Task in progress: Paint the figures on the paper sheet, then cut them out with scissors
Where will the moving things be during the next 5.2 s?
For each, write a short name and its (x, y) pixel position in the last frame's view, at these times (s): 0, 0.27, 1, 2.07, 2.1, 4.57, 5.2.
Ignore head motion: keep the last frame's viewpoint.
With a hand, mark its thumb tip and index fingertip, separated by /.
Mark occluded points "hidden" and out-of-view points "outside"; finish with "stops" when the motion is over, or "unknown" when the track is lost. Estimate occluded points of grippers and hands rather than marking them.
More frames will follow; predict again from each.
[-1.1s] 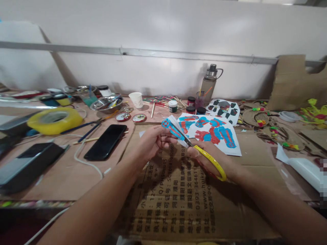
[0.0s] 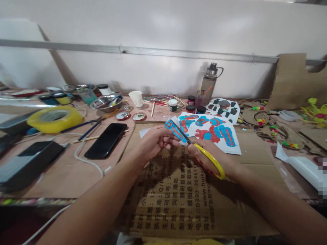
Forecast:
narrow blue and red paper cutout: (176, 131) (178, 133) (178, 134) (174, 134) (174, 134) (173, 138) (172, 139)
right hand: (184, 146)/(191, 156) (183, 146)/(185, 154) (186, 145)/(187, 155) (187, 142)/(197, 155) (187, 142)/(197, 155) (190, 142)/(194, 155) (191, 143)/(199, 157)

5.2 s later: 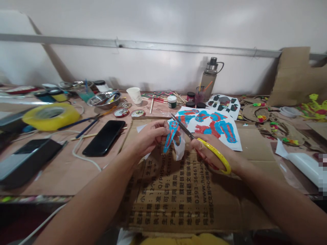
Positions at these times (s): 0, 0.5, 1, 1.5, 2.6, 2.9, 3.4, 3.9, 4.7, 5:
scissors with yellow and red handles: (198, 142) (199, 143) (199, 144) (199, 145) (198, 178) (203, 194) (204, 199) (204, 199) (204, 186) (215, 144)
narrow blue and red paper cutout: (171, 135) (168, 136) (169, 138) (169, 139) (146, 118) (149, 126) (149, 126) (148, 128) (144, 124) (144, 124)
white paper piece with blue and red figure: (141, 128) (141, 128) (141, 128) (141, 128) (141, 128) (141, 128) (141, 128) (141, 128) (171, 117) (169, 115)
white paper offcut: (179, 149) (181, 149) (180, 150) (181, 150) (180, 149) (180, 149) (174, 151) outside hidden hidden
left hand: (175, 135)/(167, 134) (173, 139)/(167, 135) (171, 140)/(168, 138) (172, 140)/(169, 138) (148, 122)/(142, 120) (148, 129)/(143, 126) (150, 134)/(140, 135) (149, 137)/(142, 137) (164, 107)/(158, 110) (162, 105)/(156, 109)
right hand: (190, 140)/(198, 154) (192, 142)/(196, 154) (186, 147)/(187, 151) (185, 146)/(188, 153) (202, 182)/(194, 173) (209, 171)/(197, 173) (181, 153)/(178, 156) outside (221, 184)/(197, 173) (202, 147)/(200, 141)

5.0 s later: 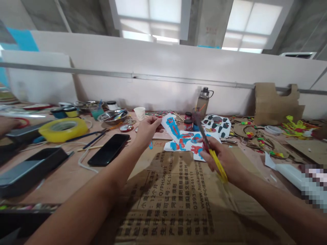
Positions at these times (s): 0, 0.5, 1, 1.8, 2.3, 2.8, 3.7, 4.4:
scissors with yellow and red handles: (207, 148) (197, 139) (198, 140) (195, 138) (193, 143) (192, 142) (191, 141) (192, 145)
white paper piece with blue and red figure: (172, 127) (180, 131) (182, 135) (176, 134) (172, 133) (173, 133) (172, 127) (171, 127)
left hand: (166, 120)/(160, 123) (175, 124)/(170, 129) (173, 130)/(176, 134) unknown
right hand: (198, 152)/(197, 148) (183, 141)/(191, 137) (182, 143)/(191, 139) (184, 139)/(187, 138) (184, 142)/(182, 141) unknown

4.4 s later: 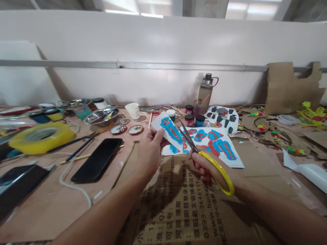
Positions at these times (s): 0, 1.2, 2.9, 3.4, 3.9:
scissors with yellow and red handles: (199, 155) (194, 154) (191, 155) stops
left hand: (170, 127)/(160, 136) (165, 128)/(160, 135) stops
right hand: (187, 152)/(191, 159) (180, 152)/(192, 161) stops

